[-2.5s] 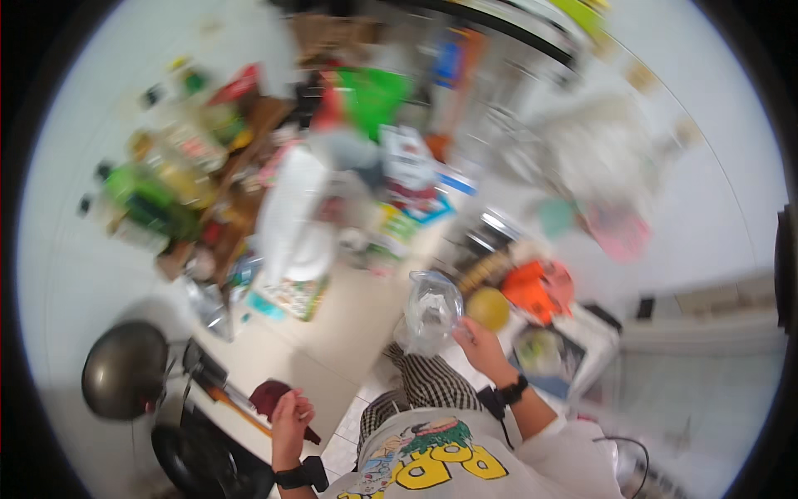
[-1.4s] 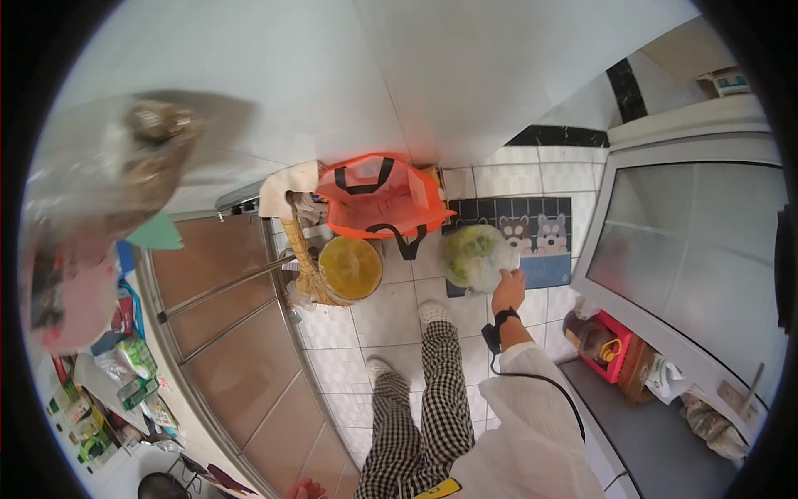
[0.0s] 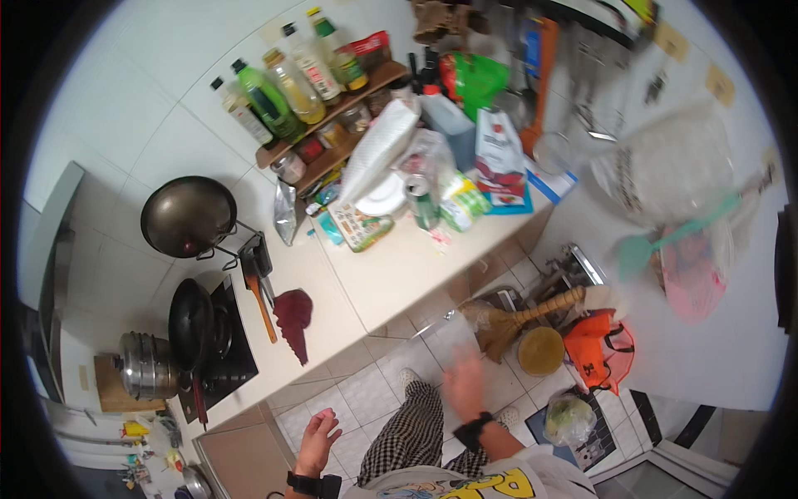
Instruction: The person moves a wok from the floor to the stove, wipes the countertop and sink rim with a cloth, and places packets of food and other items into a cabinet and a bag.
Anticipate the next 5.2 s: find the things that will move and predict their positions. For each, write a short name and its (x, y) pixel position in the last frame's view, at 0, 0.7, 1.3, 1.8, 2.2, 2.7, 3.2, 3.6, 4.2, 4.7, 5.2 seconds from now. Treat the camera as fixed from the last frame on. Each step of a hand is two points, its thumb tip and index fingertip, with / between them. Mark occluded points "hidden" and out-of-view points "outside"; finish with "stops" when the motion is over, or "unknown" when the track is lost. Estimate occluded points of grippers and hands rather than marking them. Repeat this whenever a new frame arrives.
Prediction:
dark red cloth: (294, 317) (321, 281) (303, 249) stops
green drink can: (423, 203) (423, 203) (429, 186) (511, 184) (511, 184) (514, 181) (505, 166) stops
printed sauce pouch with white spout: (360, 227) (360, 227) (362, 226) (363, 234) (357, 226) (328, 227) (323, 195) (333, 177) (280, 219) (251, 229) (319, 205)
white padded mailer: (378, 150) (378, 150) (378, 150) (378, 150) (378, 150) (378, 150) (378, 150) (396, 143) (351, 151) (373, 221) (350, 186)
left hand: (330, 412)/(335, 410) (308, 299)/(316, 298) (370, 243)/(367, 249) (362, 242)/(358, 248) (355, 232)/(355, 230) (318, 242)/(319, 241) (313, 218)/(310, 215) (323, 201)/(320, 198) (270, 238)/(266, 236) (240, 244)/(234, 243) (301, 221)/(298, 210)
right hand: (452, 373)/(459, 350) (327, 308)/(323, 287) (418, 206)/(445, 181) (514, 212)/(549, 199) (518, 208)/(555, 201) (527, 210)/(549, 209) (523, 218)/(556, 217) (388, 167)/(402, 169) (338, 184)/(340, 187) (378, 252)/(388, 257) (350, 202)/(354, 206)

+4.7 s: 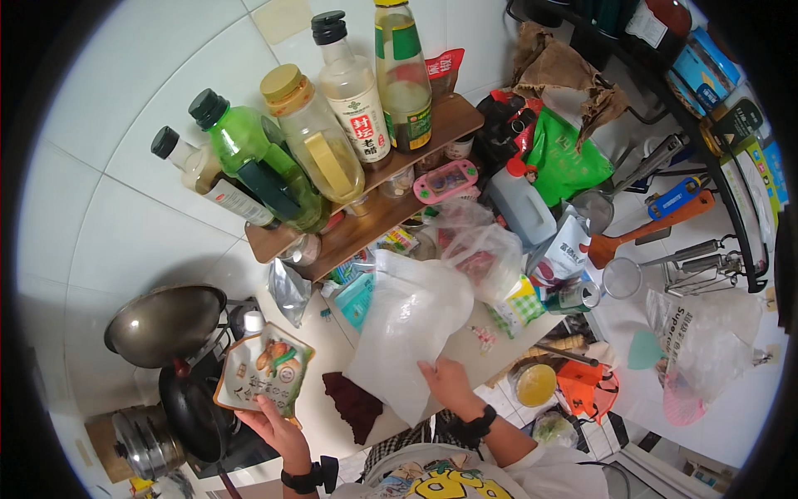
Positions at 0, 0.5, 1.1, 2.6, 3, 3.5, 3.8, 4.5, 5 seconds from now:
printed sauce pouch with white spout: (264, 372) (374, 371) (449, 99) (456, 78) (467, 83) (458, 81) stops
white padded mailer: (409, 331) (405, 329) (405, 329) (405, 329) (405, 329) (405, 329) (405, 329) (385, 355) (343, 394)
left hand: (260, 399)/(244, 387) (347, 381)/(333, 359) (336, 401)/(327, 386) (361, 399)/(356, 387) (359, 398)/(355, 386) (359, 401)/(353, 389) (360, 399)/(355, 387) (389, 393)/(377, 393) (372, 413)/(368, 411)
right hand: (420, 370)/(427, 369) (420, 371)/(419, 366) (460, 126)/(471, 107) (441, 104)/(470, 79) (495, 96)/(497, 87) (462, 95)/(501, 66) (478, 97)/(512, 68) (399, 332)/(404, 324) (383, 427)/(378, 418)

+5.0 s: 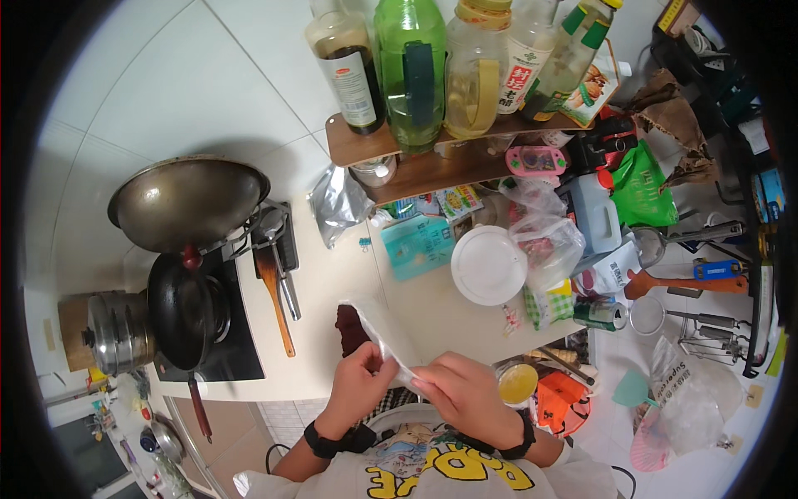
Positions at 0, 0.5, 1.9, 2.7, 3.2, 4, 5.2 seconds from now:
white padded mailer: (384, 337) (409, 340) (396, 360) (429, 314) (473, 328) stops
silver foil packet with green label: hidden hidden (533, 374) (612, 352) (413, 438) (346, 482) (423, 467)
left hand: (395, 363)/(389, 360) (388, 391)/(383, 390) (334, 387)/(330, 376) (376, 356)/(354, 336) (431, 432)/(382, 419) (297, 487)/(353, 463) (400, 468)/(405, 451)
right hand: (422, 383)/(420, 372) (420, 368)/(415, 350) (573, 390)/(572, 379) (640, 391)/(646, 379) (438, 463)/(447, 439) outside/(389, 487) (461, 454)/(456, 426)

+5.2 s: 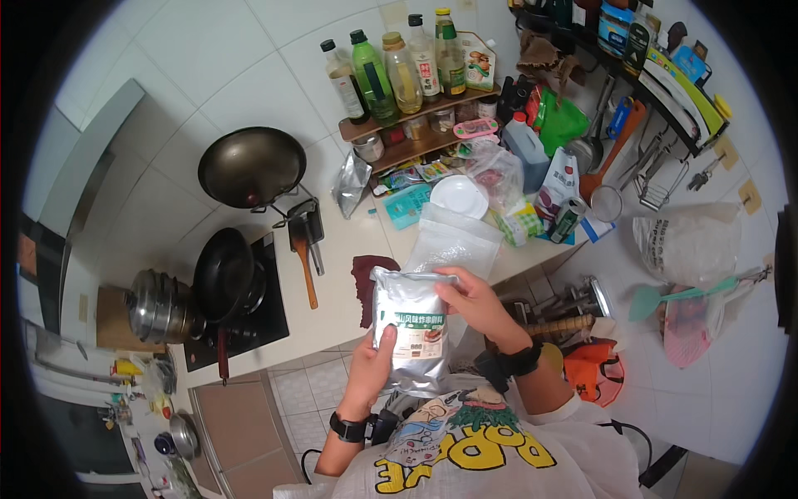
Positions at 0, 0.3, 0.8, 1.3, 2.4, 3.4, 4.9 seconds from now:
silver foil packet with green label: (413, 331) (414, 328) (405, 315) (400, 311) (398, 311) (432, 318) (434, 313)
left hand: (389, 329)/(399, 328) (386, 330)/(403, 325) (356, 310)/(392, 312) (344, 304)/(381, 307) (329, 309)/(377, 309) (382, 322)/(404, 311) (414, 335)/(411, 306)
right hand: (437, 287)/(433, 275) (445, 279)/(446, 263) (444, 286)/(434, 281) (435, 286)/(425, 283) (437, 284)/(422, 287) (474, 293)/(459, 295) (474, 292)/(461, 281)

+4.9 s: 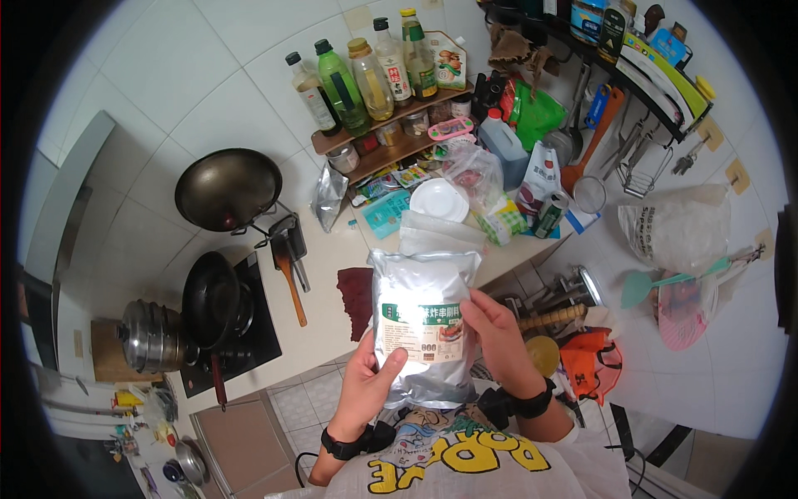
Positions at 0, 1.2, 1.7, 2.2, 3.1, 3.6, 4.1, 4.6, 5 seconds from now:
white padded mailer: (443, 237) (443, 237) (443, 237) (433, 279) (520, 404) (441, 337) (504, 373) (561, 386) (549, 395)
silver foil packet with green label: (423, 328) (399, 321) (389, 339) (366, 367) (373, 364) (344, 399) (387, 397) (447, 336) (471, 301)
brown cabinet door with metal edge: hidden hidden hidden hidden hidden (434, 324) (472, 331) (506, 331) (512, 326)
left hand: (404, 352)/(399, 322) (337, 345)/(371, 306) (376, 343)/(383, 335) (353, 363)/(361, 362) (363, 360)/(364, 356) (339, 398)/(331, 393) (383, 392)/(379, 389) (441, 330)/(440, 330) (459, 286)/(471, 289)
right hand: (462, 305)/(448, 292) (391, 349)/(405, 312) (404, 319)/(399, 319) (454, 297)/(458, 298) (509, 369)/(501, 364) (429, 329)/(424, 325) (469, 367)/(467, 358) (552, 371)/(547, 359) (572, 382)/(563, 366)

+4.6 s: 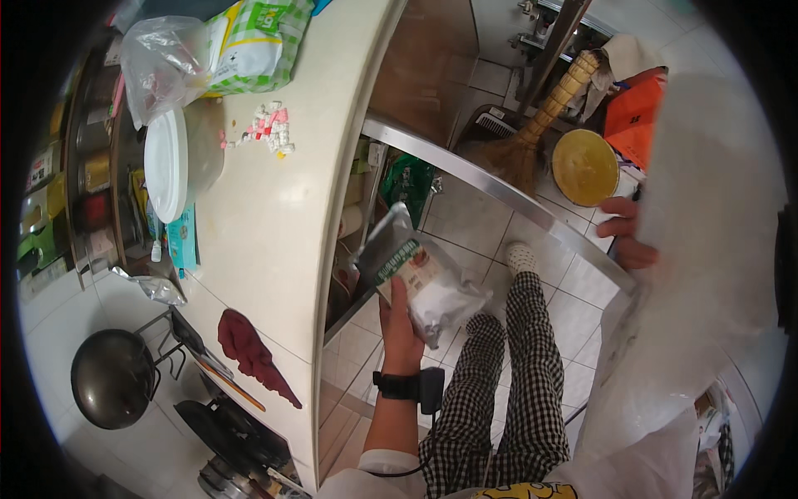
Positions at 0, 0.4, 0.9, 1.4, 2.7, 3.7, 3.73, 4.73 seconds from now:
white padded mailer: (698, 287) (678, 319) (675, 316) (664, 316) (679, 300) (658, 335) (646, 346) outside
silver foil packet with green label: (418, 274) (400, 194) (404, 206) (375, 208) hidden hidden hidden hidden
brown cabinet door with metal edge: (501, 193) (505, 177) (505, 193) (495, 196) (507, 198) (507, 220) (500, 221) (397, 232)
left hand: (397, 281)/(404, 270) (354, 194)/(384, 174) (370, 203)/(380, 198) (361, 188)/(354, 192) (331, 153)/(320, 153) (450, 357)/(450, 343) (445, 368)/(446, 353) outside
right hand: (642, 218)/(616, 193) (686, 217)/(655, 194) (682, 222)/(652, 205) (685, 227)/(655, 208) (683, 228)/(652, 214) (628, 278)/(592, 272) (612, 289)/(575, 282) outside

